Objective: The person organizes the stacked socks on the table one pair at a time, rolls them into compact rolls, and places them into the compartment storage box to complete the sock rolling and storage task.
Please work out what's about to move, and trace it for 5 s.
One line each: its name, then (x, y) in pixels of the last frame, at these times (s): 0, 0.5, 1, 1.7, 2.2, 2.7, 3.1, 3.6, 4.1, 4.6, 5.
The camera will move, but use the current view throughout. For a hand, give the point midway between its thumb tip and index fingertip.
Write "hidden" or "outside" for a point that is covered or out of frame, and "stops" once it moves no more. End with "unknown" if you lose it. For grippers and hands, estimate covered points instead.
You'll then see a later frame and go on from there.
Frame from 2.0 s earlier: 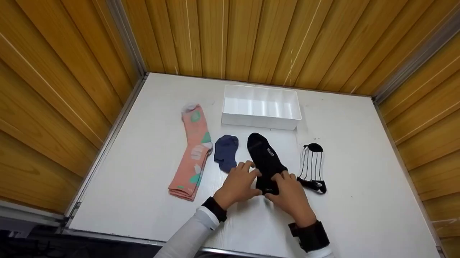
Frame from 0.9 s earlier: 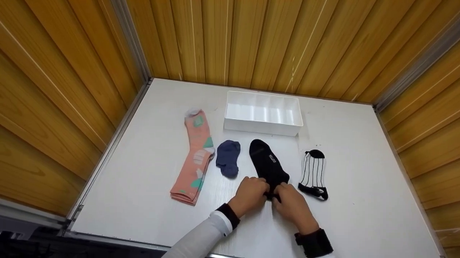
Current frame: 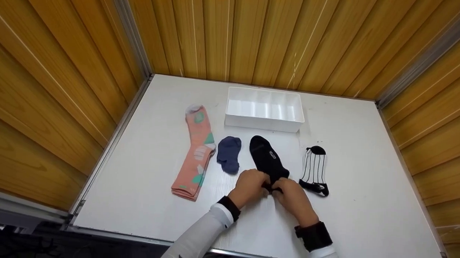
left hand: (272, 192) (271, 189) (271, 189) (272, 186) (272, 185) (274, 184) (273, 187) (272, 184) (273, 182) (272, 184) (274, 180)

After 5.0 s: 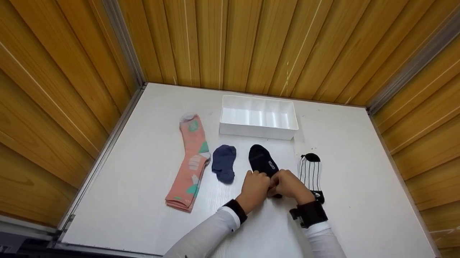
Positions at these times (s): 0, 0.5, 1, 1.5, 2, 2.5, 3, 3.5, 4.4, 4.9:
right hand: (272, 195) (274, 194) (275, 194) (274, 193) (274, 194) (274, 192) (274, 191) (274, 190) (276, 188) (276, 185)

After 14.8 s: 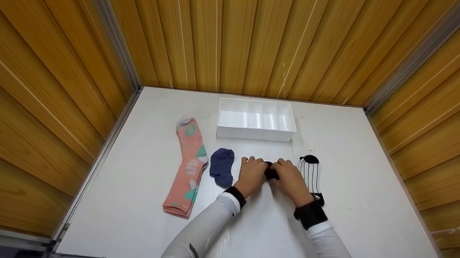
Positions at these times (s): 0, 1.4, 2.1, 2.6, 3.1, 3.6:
black pair of socks with white logo: (270, 171) (271, 169) (270, 167) (267, 164) stops
left hand: (268, 175) (269, 171) (269, 171) (270, 166) (231, 121) (226, 130)
right hand: (275, 178) (276, 173) (275, 173) (273, 169) (274, 170) (275, 167)

